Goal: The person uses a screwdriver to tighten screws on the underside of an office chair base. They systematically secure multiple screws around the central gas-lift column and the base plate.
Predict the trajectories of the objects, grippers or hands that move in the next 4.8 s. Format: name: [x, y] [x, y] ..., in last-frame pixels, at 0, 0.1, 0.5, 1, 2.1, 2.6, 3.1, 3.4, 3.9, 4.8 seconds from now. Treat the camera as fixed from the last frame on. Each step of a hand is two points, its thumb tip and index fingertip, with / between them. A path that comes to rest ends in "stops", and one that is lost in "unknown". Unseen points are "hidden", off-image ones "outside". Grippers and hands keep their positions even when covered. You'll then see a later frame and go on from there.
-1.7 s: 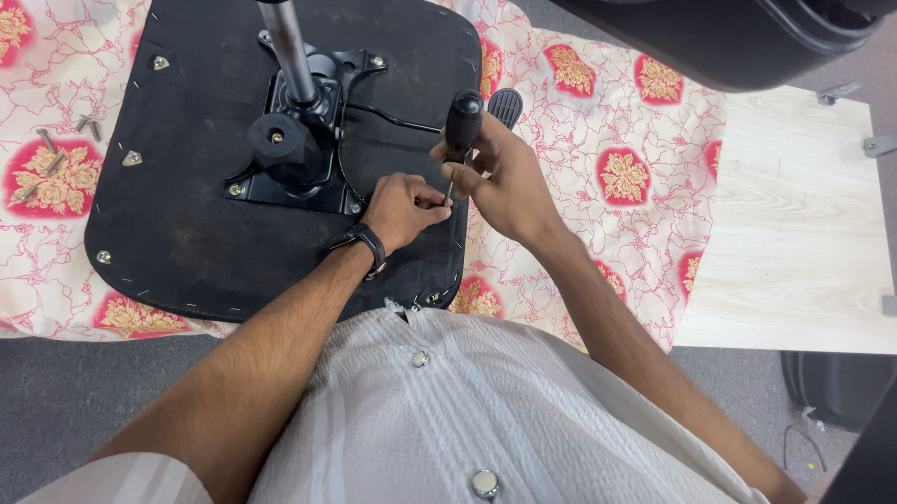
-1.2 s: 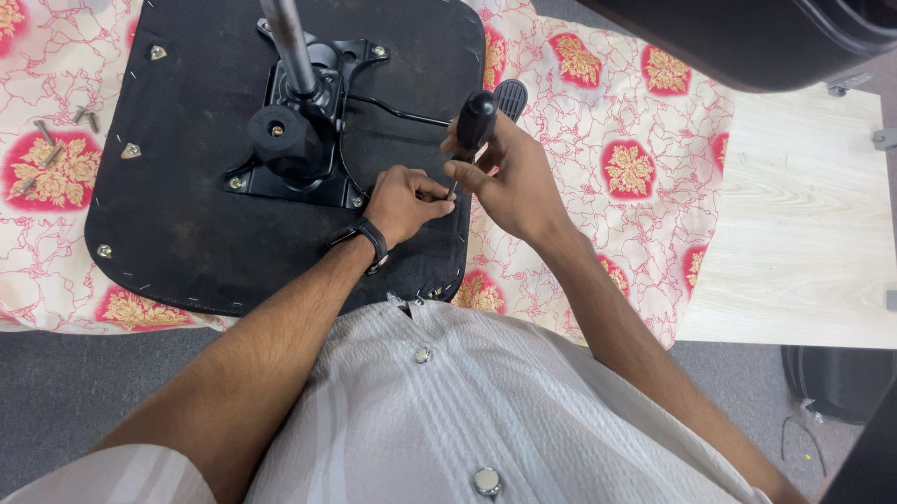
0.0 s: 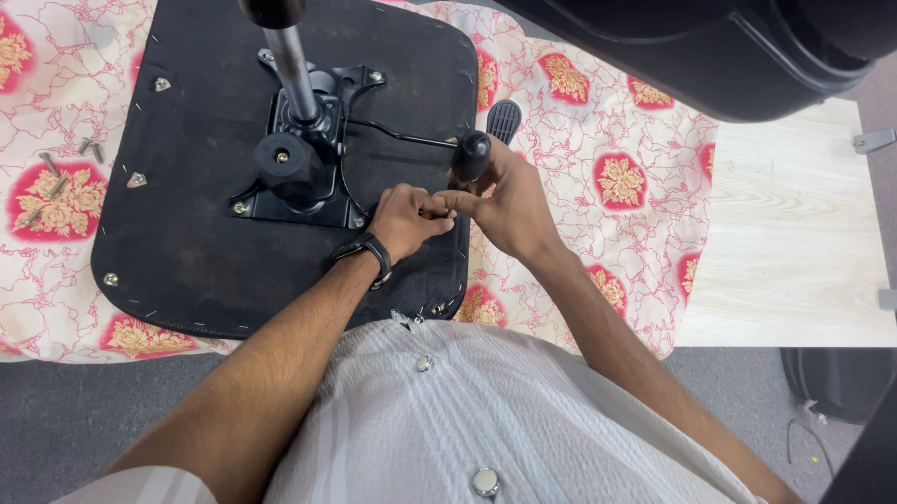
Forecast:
black-handled screwdriver: [467, 168] [461, 162] [464, 162] [457, 166] [461, 167] [457, 161] [450, 159] [464, 165] stops
right hand: [438, 202]/[458, 175] [440, 197]/[444, 166] [439, 194]/[455, 170] [431, 198]/[446, 171] [434, 194]/[439, 177] [441, 188]/[446, 166] [442, 189]/[448, 167] [446, 191]/[449, 166] [443, 194]/[441, 168] [434, 187]/[450, 159]

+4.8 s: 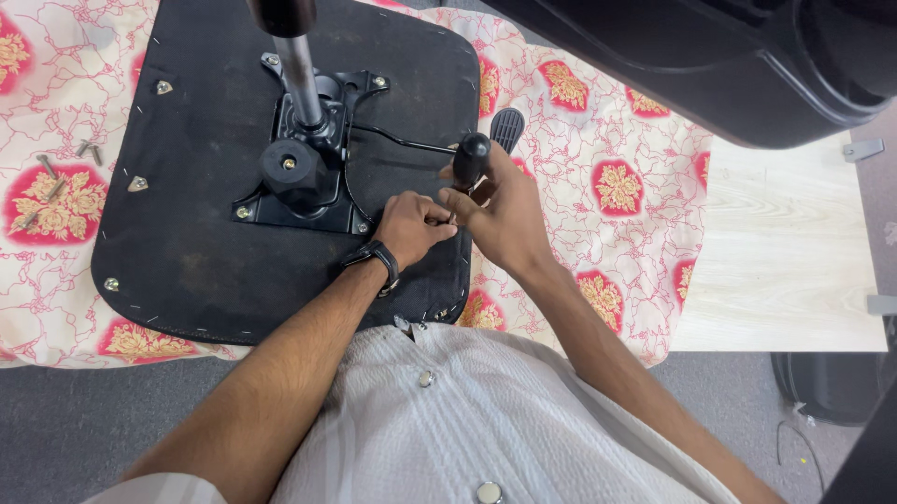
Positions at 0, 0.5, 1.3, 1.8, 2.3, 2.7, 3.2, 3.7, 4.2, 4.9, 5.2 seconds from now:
right hand: [442, 195]/[458, 168] [436, 198]/[442, 174] [446, 197]/[451, 176] [436, 203]/[441, 187] [442, 199]/[453, 175] [441, 197]/[461, 178] [439, 199]/[451, 182] [441, 196]/[447, 175] [440, 199]/[450, 174] [440, 202]/[457, 180] [432, 198]/[459, 180]

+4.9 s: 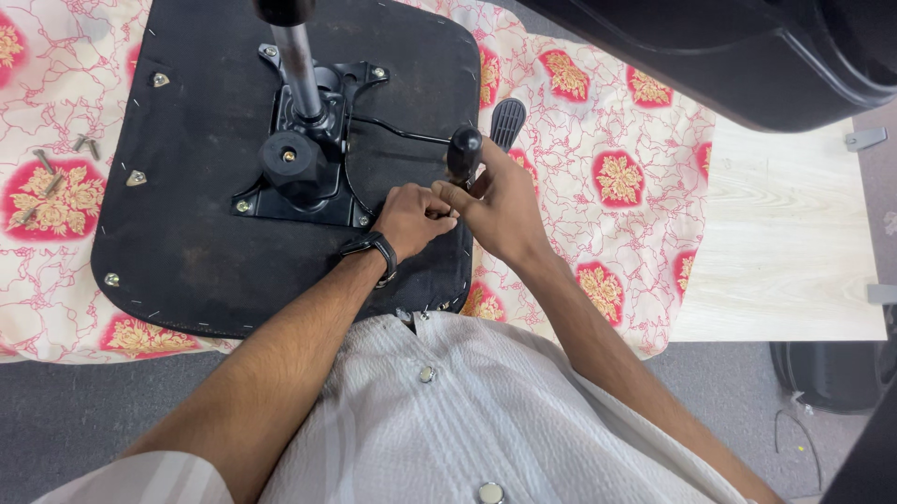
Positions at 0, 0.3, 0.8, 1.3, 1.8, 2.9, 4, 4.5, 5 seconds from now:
black-handled screwdriver: [461, 164] [460, 162] [462, 160] [465, 151] [455, 146] [471, 158] [481, 161] [467, 151] [465, 156]
left hand: [454, 221]/[453, 212] [455, 220]/[451, 211] [453, 220]/[452, 212] [454, 220]/[453, 209] [454, 220]/[451, 210] [452, 239]/[448, 206] [453, 222]/[450, 211] stops
right hand: [441, 193]/[458, 171] [432, 189]/[460, 170] [437, 188]/[460, 168] [439, 178]/[449, 160] [444, 183]/[446, 159] [441, 185]/[462, 165] [442, 178]/[468, 157] [441, 177]/[478, 159] [438, 185]/[471, 165]

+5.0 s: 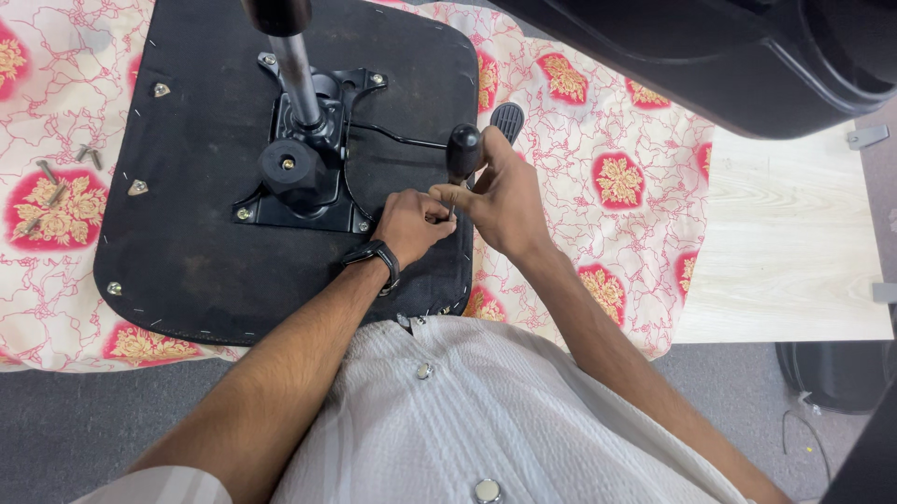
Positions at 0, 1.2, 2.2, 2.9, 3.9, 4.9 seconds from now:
black-handled screwdriver: [462, 162] [452, 168] [462, 165] [453, 168] [466, 175] [482, 177]
right hand: [437, 192]/[469, 171] [437, 201]/[446, 175] [438, 193]/[465, 171] [443, 195]/[446, 176] [448, 196]/[465, 166] [462, 197]/[471, 165]

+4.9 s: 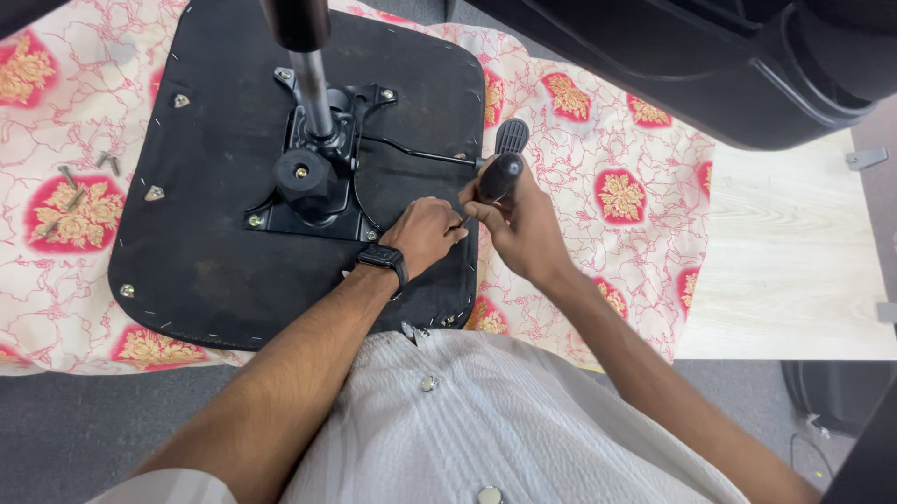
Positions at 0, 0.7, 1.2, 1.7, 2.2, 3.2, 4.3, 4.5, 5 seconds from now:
black-handled screwdriver: [491, 188] [466, 211] [494, 174] [491, 196] [482, 181] [489, 176] [498, 177] [500, 178] [504, 196]
left hand: [467, 232]/[450, 230] [454, 235]/[450, 233] [460, 237]/[449, 237] [453, 246]/[449, 232] [462, 234]/[464, 192] [462, 236]/[451, 240] [461, 238]/[450, 239] [457, 232]/[450, 239] [451, 231]/[451, 241]
right hand: [471, 207]/[480, 176] [458, 226]/[464, 200] [475, 200]/[479, 175] [471, 214]/[480, 197] [470, 211]/[467, 189] [468, 207]/[469, 190] [477, 204]/[480, 188] stops

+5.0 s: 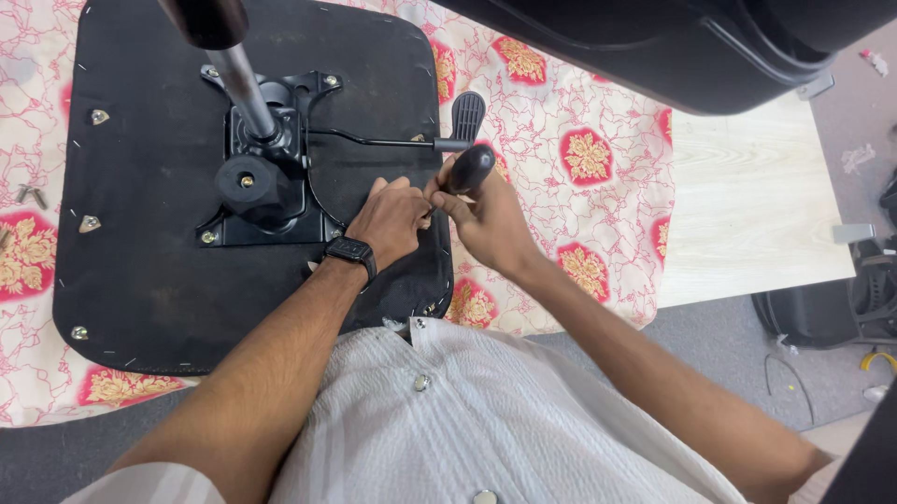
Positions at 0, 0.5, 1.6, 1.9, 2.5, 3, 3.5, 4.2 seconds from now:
black-handled screwdriver: [462, 178] [458, 161] [475, 169] [457, 157] [459, 169] [459, 158] [460, 164] [468, 154]
left hand: [416, 219]/[418, 229] [436, 215]/[430, 213] [430, 214]/[440, 211] [436, 214]/[424, 215] [427, 216]/[427, 222] [434, 215]/[428, 216] [432, 213]/[430, 218] [440, 209]/[428, 216]
right hand: [436, 195]/[441, 178] [436, 190]/[439, 175] [448, 197]/[445, 154] [432, 190]/[437, 173] [436, 189]/[444, 178] [435, 190]/[437, 175] [438, 184]/[442, 172] [422, 169]/[440, 161]

